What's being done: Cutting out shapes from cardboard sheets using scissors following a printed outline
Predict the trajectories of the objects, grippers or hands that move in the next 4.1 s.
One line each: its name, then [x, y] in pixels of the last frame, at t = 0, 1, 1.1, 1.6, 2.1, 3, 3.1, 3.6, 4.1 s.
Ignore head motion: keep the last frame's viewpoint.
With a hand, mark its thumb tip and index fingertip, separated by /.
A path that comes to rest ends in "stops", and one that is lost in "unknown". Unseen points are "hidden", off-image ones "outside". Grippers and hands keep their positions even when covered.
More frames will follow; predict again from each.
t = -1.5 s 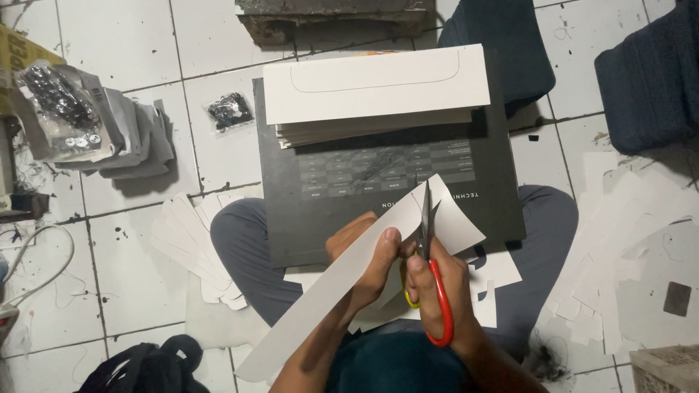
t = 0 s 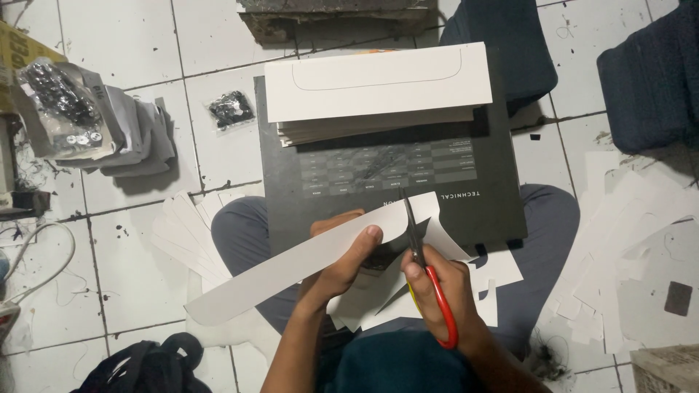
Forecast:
red and yellow scissors: [419, 258] [401, 243] [388, 244] [378, 249] [449, 249] [478, 245] [475, 254] [441, 239] [451, 238]
rounded white cardboard strip: [304, 260] [299, 220] [276, 230] [187, 261] hidden hidden hidden hidden hidden
curved white cardboard offcut: [440, 240] [431, 187] [431, 187] [431, 187] [423, 197] [518, 271] stops
left hand: [376, 230]/[368, 253] [332, 239]/[339, 245] [301, 245]/[313, 256] [178, 290]/[187, 297] [403, 248]/[391, 213] [389, 152]/[389, 127] [385, 143]/[389, 111] [392, 128]/[396, 107] [375, 117]/[373, 111]
right hand: [412, 267]/[404, 279] [384, 247]/[383, 258] [377, 247]/[363, 254] [372, 258]/[358, 260] [432, 259]/[420, 248] [463, 248]/[455, 245] [463, 251]/[455, 254] [430, 242]/[419, 236] [439, 242]/[425, 238]

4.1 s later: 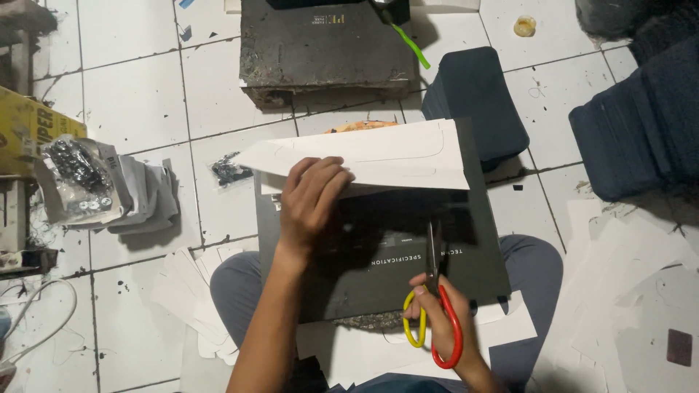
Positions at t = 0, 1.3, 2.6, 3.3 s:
red and yellow scissors: [434, 288] [458, 263] [411, 306] [409, 304]
white cardboard sheet with printed outline: [355, 159] [328, 233] [296, 275] [283, 277]
left hand: [353, 179]/[351, 174] [360, 293]/[360, 271] [360, 273]/[373, 282] [356, 271]/[370, 281]
right hand: [422, 293]/[410, 287] [446, 258]/[439, 260] [400, 313]/[388, 297] [400, 312]/[389, 305]

